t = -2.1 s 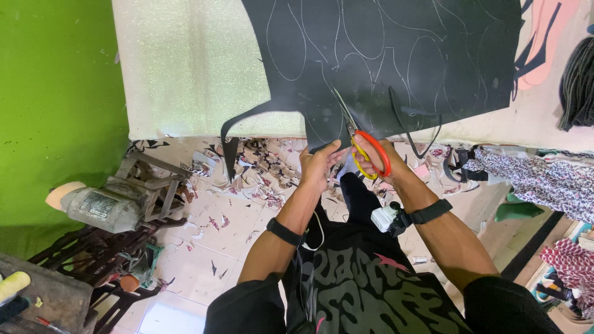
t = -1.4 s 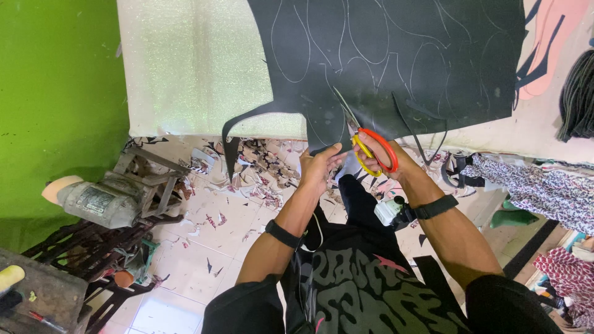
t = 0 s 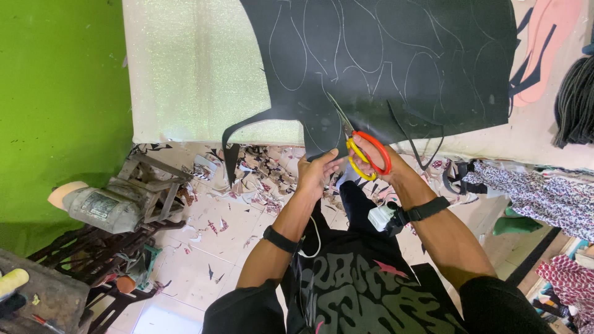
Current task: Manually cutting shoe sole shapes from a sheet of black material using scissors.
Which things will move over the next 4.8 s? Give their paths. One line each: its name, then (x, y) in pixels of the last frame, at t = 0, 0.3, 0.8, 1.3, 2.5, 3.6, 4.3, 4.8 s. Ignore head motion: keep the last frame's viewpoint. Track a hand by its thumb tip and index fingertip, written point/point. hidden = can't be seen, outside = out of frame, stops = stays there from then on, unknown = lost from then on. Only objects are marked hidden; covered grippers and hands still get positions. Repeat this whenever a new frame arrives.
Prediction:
red and yellow handled scissors: (355, 138) (358, 144) (367, 144) (365, 136) (353, 128) stops
left hand: (334, 151)/(330, 147) (328, 145)/(326, 142) (306, 127)/(319, 127) (318, 118)/(319, 120) (314, 123)/(311, 133) (318, 123)/(313, 137) (321, 123)/(326, 129) (320, 122)/(324, 128)
right hand: (356, 135)/(352, 155) (368, 137)/(349, 168) (369, 141)/(364, 162) (371, 132)/(357, 156) (355, 127)/(348, 145) (354, 123)/(352, 143) (355, 119)/(341, 133) (351, 121)/(340, 136)

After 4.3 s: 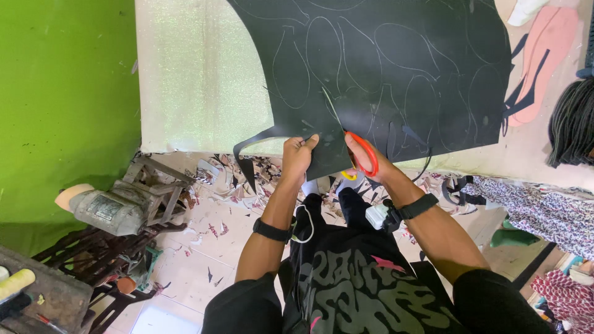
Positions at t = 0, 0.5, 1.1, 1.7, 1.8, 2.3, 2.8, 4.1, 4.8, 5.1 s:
red and yellow handled scissors: (348, 137) (346, 138) (343, 138) (341, 140) (341, 139) (339, 146) (340, 146) (350, 137) (375, 134) (367, 127)
left hand: (316, 136)/(321, 141) (315, 135)/(319, 140) (314, 136)/(319, 142) (317, 137)/(323, 144) (318, 137)/(322, 142) (317, 136)/(324, 142) (317, 136)/(324, 140) (318, 132)/(320, 136) (304, 135)/(309, 141) (295, 135)/(303, 141)
right hand: (349, 133)/(336, 145) (345, 134)/(335, 148) (335, 135)/(327, 146) (329, 139)/(324, 146) (329, 140)/(324, 148) (326, 145)/(322, 147) (328, 145)/(325, 144) (341, 135)/(332, 141) (387, 113)/(373, 151) (376, 108)/(365, 148)

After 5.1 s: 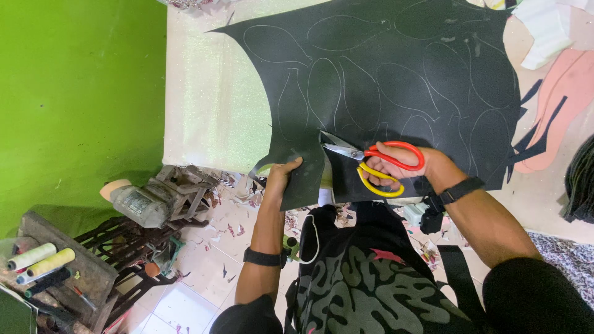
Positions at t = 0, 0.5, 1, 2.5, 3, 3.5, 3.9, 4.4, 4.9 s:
red and yellow handled scissors: (368, 158) (360, 147) (341, 154) (358, 126) (360, 122) (354, 125) (356, 127) (393, 129) (376, 195)
black sheet with traced sole outlines: (381, 99) (381, 99) (379, 100) (373, 87) (372, 82) (376, 83) (375, 84) (378, 82) (376, 118)
left hand: (299, 159)/(306, 164) (301, 164)/(307, 172) (305, 166)/(312, 169) (309, 164)/(313, 173) (310, 162)/(313, 171) (310, 163)/(312, 171) (308, 164)/(311, 172) (282, 149)/(287, 156) (256, 158)/(266, 141)
right hand: (378, 141)/(365, 178) (374, 132)/(359, 166) (348, 147)/(332, 169) (364, 114)/(379, 131) (364, 121)/(380, 134) (361, 117)/(371, 134) (360, 121)/(365, 141) (402, 134)/(399, 148) (384, 209)/(371, 207)

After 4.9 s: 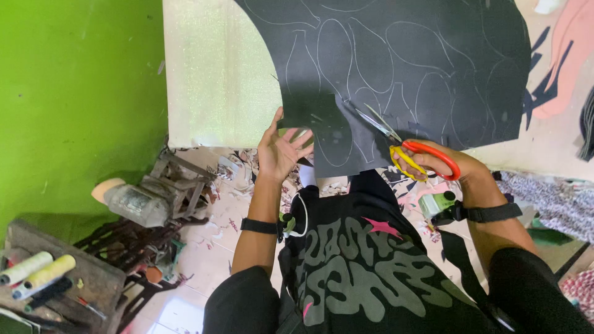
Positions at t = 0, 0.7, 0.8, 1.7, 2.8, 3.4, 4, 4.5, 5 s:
red and yellow handled scissors: (401, 146) (338, 196) (334, 187) (324, 172) (322, 170) (320, 168) (319, 159) (318, 154) (317, 154)
black sheet with traced sole outlines: (394, 70) (379, 89) (383, 85) (379, 86) (381, 77) stops
left hand: (274, 123)/(281, 107) (293, 132)/(292, 133) (296, 130)/(294, 133) (311, 134)/(310, 137) (310, 134)/(310, 136) (310, 135)/(310, 139) (312, 136)/(310, 142) (313, 136)/(309, 145) (289, 136)/(298, 143)
right hand: (413, 155)/(395, 160) (346, 198)/(329, 207) (345, 188)/(324, 205) (333, 171)/(309, 180) (324, 170)/(313, 180) (320, 170)/(311, 179) (322, 158)/(308, 170) (320, 153)/(307, 164) (317, 152)/(305, 164)

